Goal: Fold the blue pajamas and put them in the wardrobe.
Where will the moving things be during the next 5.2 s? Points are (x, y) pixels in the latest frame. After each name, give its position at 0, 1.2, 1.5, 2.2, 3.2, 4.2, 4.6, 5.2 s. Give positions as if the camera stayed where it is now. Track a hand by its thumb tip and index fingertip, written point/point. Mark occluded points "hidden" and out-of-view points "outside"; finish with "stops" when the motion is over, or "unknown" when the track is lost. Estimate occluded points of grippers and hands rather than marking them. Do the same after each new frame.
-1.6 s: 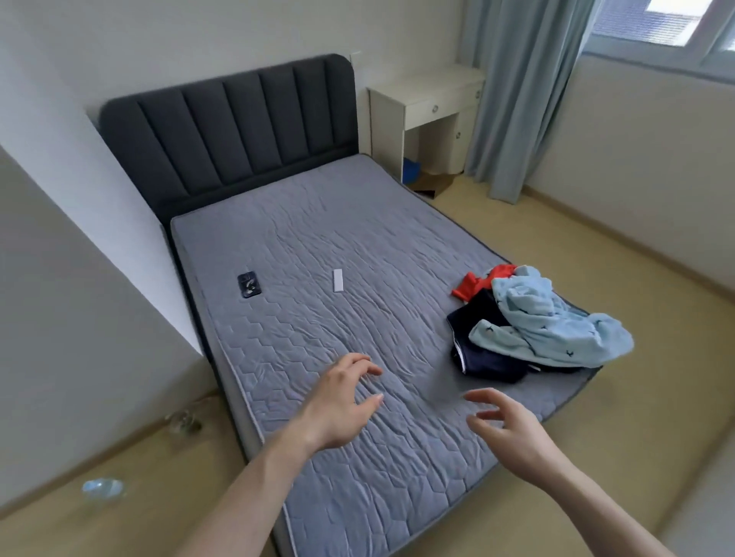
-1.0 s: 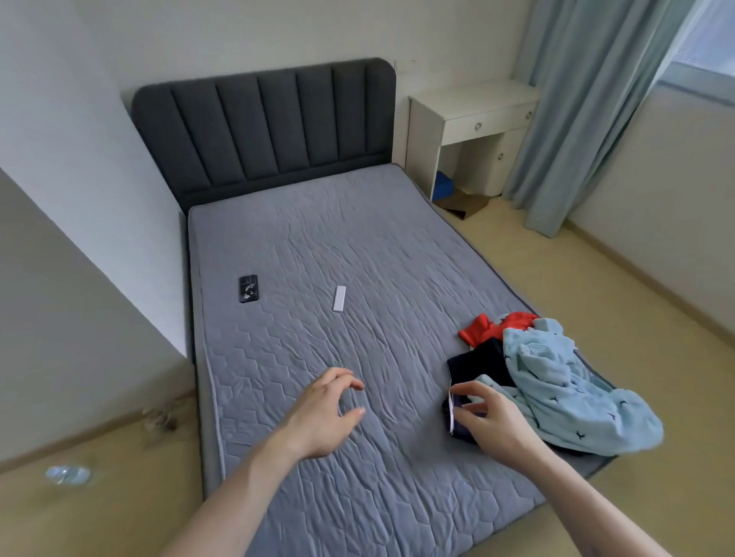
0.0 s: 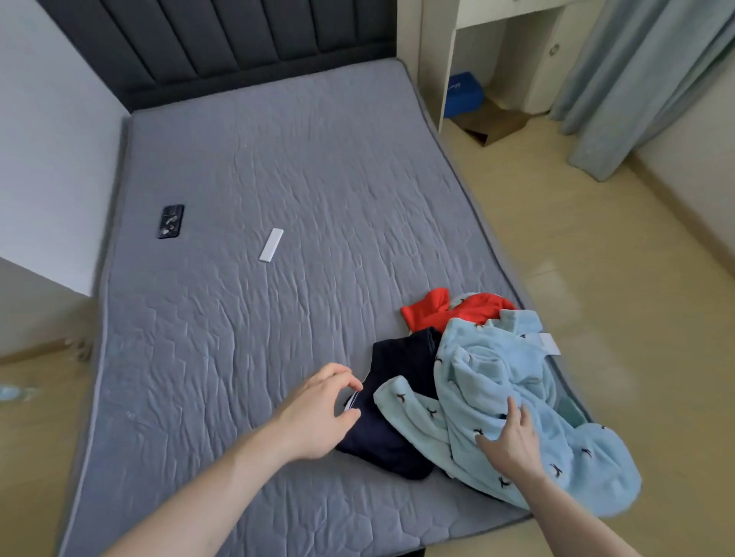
light blue fleece pajama top: (505, 408) (251, 449) (140, 398) outside outside (110, 550) outside outside
left hand: (355, 407)/(360, 388) outside/(198, 442) outside/(81, 464) outside outside outside outside outside

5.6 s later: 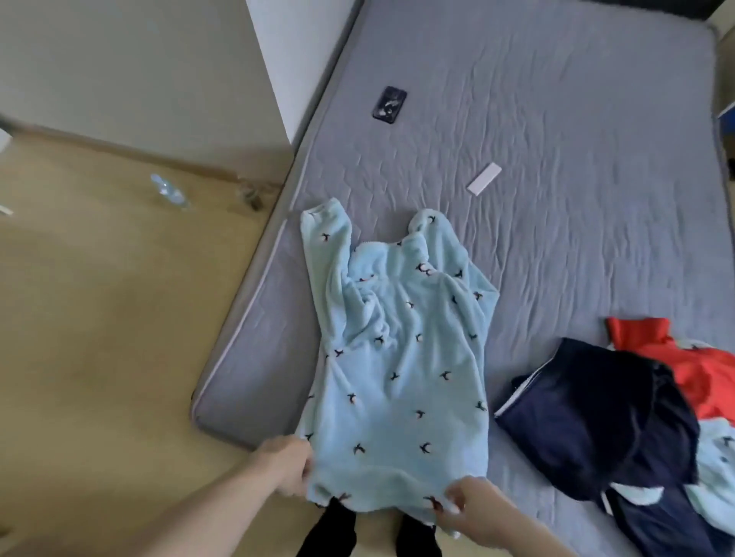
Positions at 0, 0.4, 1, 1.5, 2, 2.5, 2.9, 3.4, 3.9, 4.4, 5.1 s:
light blue fleece pajama top: (396, 368) (394, 368) (401, 340) (399, 340) (400, 343) (401, 353) (404, 385) (401, 389) (397, 388) (403, 384) (395, 387)
left hand: (304, 482)/(299, 481) (324, 333)/(314, 325) (345, 277)/(314, 279) (308, 281)/(296, 279) (305, 300)/(310, 289) (325, 319)/(297, 315) (374, 371)/(356, 379) (393, 445)/(362, 412) (367, 483)/(361, 495) (389, 379)/(359, 362) (332, 374)/(317, 386)
right hand: (433, 516)/(452, 521) (461, 357)/(480, 347) (453, 279)/(483, 275) (542, 278)/(545, 283) (457, 288)/(467, 287) (502, 295)/(486, 282) (486, 388)/(473, 387) (447, 446)/(464, 431) (448, 482)/(451, 484) (438, 417)/(463, 408) (462, 426)/(483, 425)

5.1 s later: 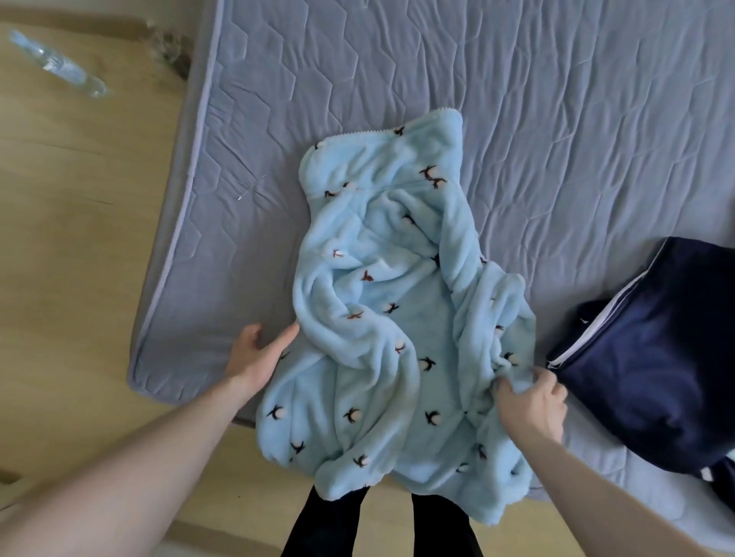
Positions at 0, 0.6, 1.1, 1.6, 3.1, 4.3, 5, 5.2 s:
light blue fleece pajama top: (402, 322) (398, 318) (397, 322) (392, 322) (398, 325) (399, 370) (393, 397) (393, 396)
left hand: (301, 322)/(285, 335) (281, 408)/(258, 387) (351, 272)/(341, 257) (330, 287)/(293, 280) (348, 215)/(362, 215) (294, 402)/(269, 389) (286, 442)/(279, 444) (281, 407)/(270, 395)
right hand: (500, 380)/(532, 375) (447, 414)/(474, 413) (460, 365)/(479, 356) (455, 319)/(506, 290) (505, 225)/(495, 202) (457, 413)/(518, 398) (482, 471)/(493, 474) (510, 433)/(519, 402)

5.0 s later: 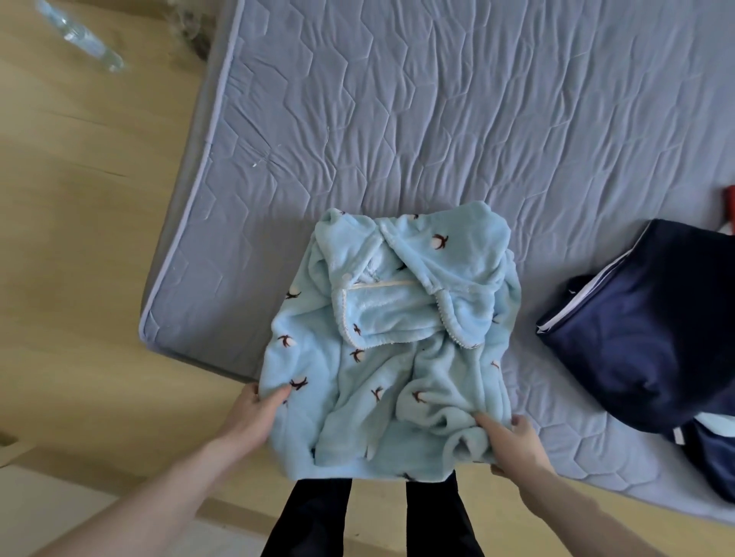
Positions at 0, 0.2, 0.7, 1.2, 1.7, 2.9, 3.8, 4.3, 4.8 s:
light blue fleece pajama top: (393, 350) (395, 343) (404, 259) (414, 258) (416, 236) (413, 240) (418, 261) (381, 488) hidden
left hand: (292, 385)/(284, 390) (292, 344)/(282, 336) (279, 214)/(287, 197) (336, 257)/(373, 204) (337, 193)/(327, 190) (367, 173)/(323, 157) (350, 243)/(340, 241) unknown
right hand: (473, 417)/(483, 422) (501, 377)/(510, 355) (543, 245)/(516, 241) (493, 271)/(477, 218) (510, 174)/(512, 192) (447, 221)/(459, 203) (495, 230)/(504, 243) (714, 323)/(670, 337) unknown

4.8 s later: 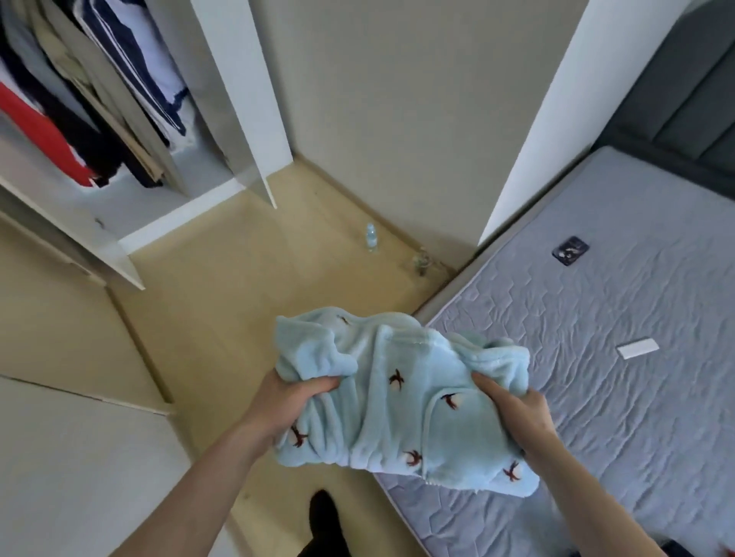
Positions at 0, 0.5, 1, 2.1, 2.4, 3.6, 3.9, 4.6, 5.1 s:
light blue fleece pajama top: (402, 400) (226, 223) (112, 81) outside outside outside outside outside outside
left hand: (345, 378)/(335, 372) (159, 202)/(157, 207) (33, 56)/(21, 67) outside outside outside outside outside outside
right hand: (475, 375)/(483, 390) (295, 195)/(312, 207) (172, 46)/(195, 65) outside outside outside outside outside outside

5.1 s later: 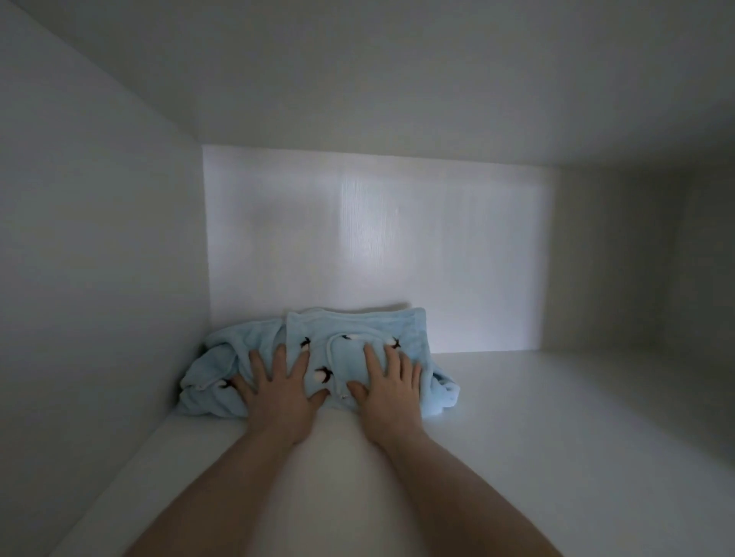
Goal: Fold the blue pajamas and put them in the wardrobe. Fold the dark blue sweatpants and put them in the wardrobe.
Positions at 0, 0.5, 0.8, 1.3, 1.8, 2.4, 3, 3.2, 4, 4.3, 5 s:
left hand: (329, 383)/(303, 343) (393, 495)/(369, 409) unknown
right hand: (354, 378)/(369, 344) outside/(466, 448) unknown

